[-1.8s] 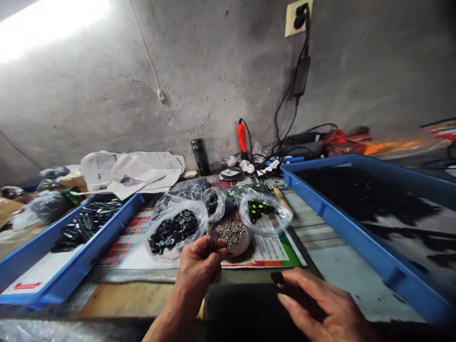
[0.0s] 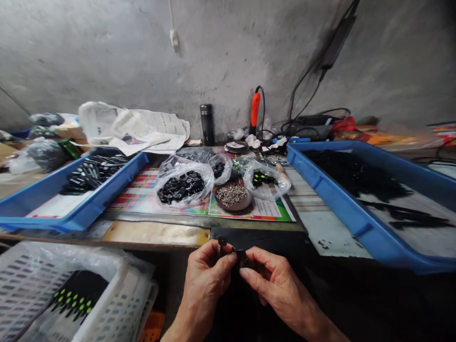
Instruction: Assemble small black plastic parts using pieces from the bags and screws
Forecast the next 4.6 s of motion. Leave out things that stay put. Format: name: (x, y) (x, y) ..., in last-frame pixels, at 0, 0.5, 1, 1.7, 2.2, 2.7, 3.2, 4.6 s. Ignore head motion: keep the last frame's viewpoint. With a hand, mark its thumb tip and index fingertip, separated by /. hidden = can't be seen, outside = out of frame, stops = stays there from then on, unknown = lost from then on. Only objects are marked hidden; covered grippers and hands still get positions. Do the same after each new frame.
black plastic leg with flat tip: (221, 247) (224, 248) (222, 247) (228, 261) (234, 264) (238, 265) (239, 265) (177, 237)
black plastic leg with round hinge: (242, 260) (242, 265) (240, 268) (242, 265) (238, 264) (240, 265) (241, 263) (179, 235)
left hand: (242, 252)/(232, 252) (246, 256)/(234, 254) (242, 257)/(235, 258) (232, 258)/(229, 271) (237, 269)/(237, 276) (243, 269)/(244, 278) (243, 270)/(239, 280) (177, 233)/(185, 246)
right hand: (241, 268)/(246, 278) (239, 272)/(245, 284) (236, 276)/(240, 286) (236, 272)/(233, 264) (233, 274)/(231, 265) (240, 277)/(232, 264) (234, 260)/(240, 272) (198, 199)/(196, 200)

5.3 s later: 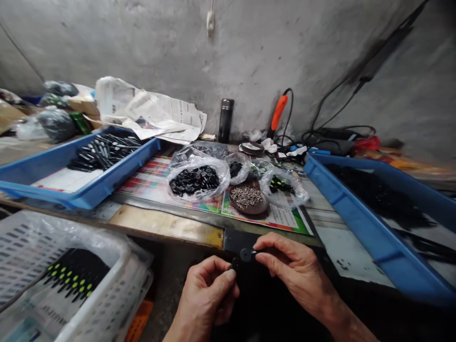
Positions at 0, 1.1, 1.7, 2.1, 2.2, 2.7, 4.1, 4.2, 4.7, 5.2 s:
black plastic leg with flat tip: (234, 267) (260, 295) (262, 297) (261, 292) (261, 286) (241, 255) (231, 249) (231, 250) (235, 253) (243, 262)
round black cap with stem: (247, 255) (272, 289) (265, 288) (263, 286) (263, 280) (245, 250) (233, 244) (234, 245) (237, 247) (246, 255)
small silver screw: hidden hidden hidden hidden hidden hidden hidden hidden (254, 233) (249, 258)
left hand: (241, 267)/(232, 279) (259, 303)/(269, 304) (275, 296)/(263, 308) (272, 290)/(262, 303) (272, 287)/(261, 298) (252, 254)/(241, 265) (239, 247)/(230, 258) (239, 247)/(229, 259) (244, 250)/(233, 263) (255, 260)/(246, 272)
right hand: (256, 252)/(254, 253) (277, 285)/(272, 287) (263, 271)/(262, 280) (261, 269)/(261, 281) (262, 265)/(260, 277) (265, 214)/(259, 209) (255, 213)/(255, 215) (256, 213)/(256, 216) (257, 231)/(258, 237) (256, 255)/(255, 265)

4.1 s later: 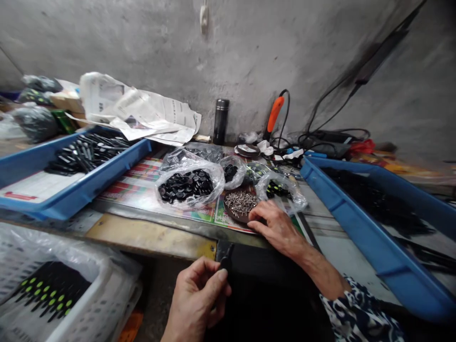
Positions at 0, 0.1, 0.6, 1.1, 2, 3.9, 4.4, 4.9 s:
black plastic leg with flat tip: (223, 269) (224, 271) (228, 274) (237, 286) (237, 292) hidden hidden (247, 264)
round black cap with stem: (226, 262) (227, 264) (230, 267) (240, 278) (241, 280) hidden hidden (250, 259)
small silver screw: hidden hidden (250, 248) (244, 281) hidden hidden hidden hidden
left hand: (232, 268)/(222, 278) (232, 268)/(221, 279) (238, 273)/(226, 284) (250, 286)/(240, 296) (249, 299)/(243, 306) unknown
right hand: (250, 222)/(251, 225) (252, 222)/(252, 226) (253, 246)/(253, 252) (251, 277)/(250, 290) (238, 283)/(241, 284) (284, 231)/(281, 241) (273, 194)/(272, 194) (282, 210)/(278, 214)

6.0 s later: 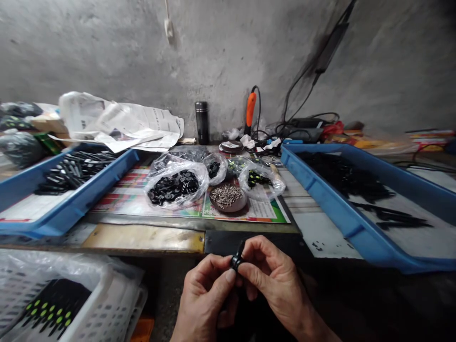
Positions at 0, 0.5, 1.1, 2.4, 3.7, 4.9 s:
black plastic leg with flat tip: (234, 268) (231, 269) (231, 271) (234, 261) (231, 265) (221, 261)
round black cap with stem: (237, 260) (237, 262) (235, 266) (238, 256) (233, 258) (224, 254)
left hand: (237, 268)/(234, 268) (237, 270)/(232, 278) (229, 272)/(234, 277) (234, 268)/(234, 264) (236, 265)/(230, 269) (224, 261)/(222, 263)
right hand: (235, 263)/(245, 265) (241, 263)/(247, 249) (243, 258)/(238, 260) (246, 249)/(244, 256) (245, 267)/(237, 266) (232, 262)/(229, 254)

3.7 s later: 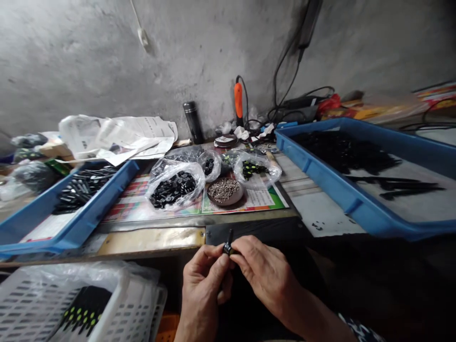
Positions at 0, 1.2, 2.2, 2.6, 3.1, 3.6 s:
black plastic leg with flat tip: (226, 254) (216, 251) (200, 251) stops
round black cap with stem: (227, 247) (217, 245) (202, 245) stops
left hand: (229, 253)/(227, 258) (217, 250)/(219, 254) (198, 250)/(207, 249) (197, 252)/(206, 251) stops
right hand: (237, 254)/(230, 254) (222, 250)/(222, 244) (199, 238)/(207, 209) (202, 235)/(209, 211) (198, 247)/(206, 219) (202, 247)/(211, 256)

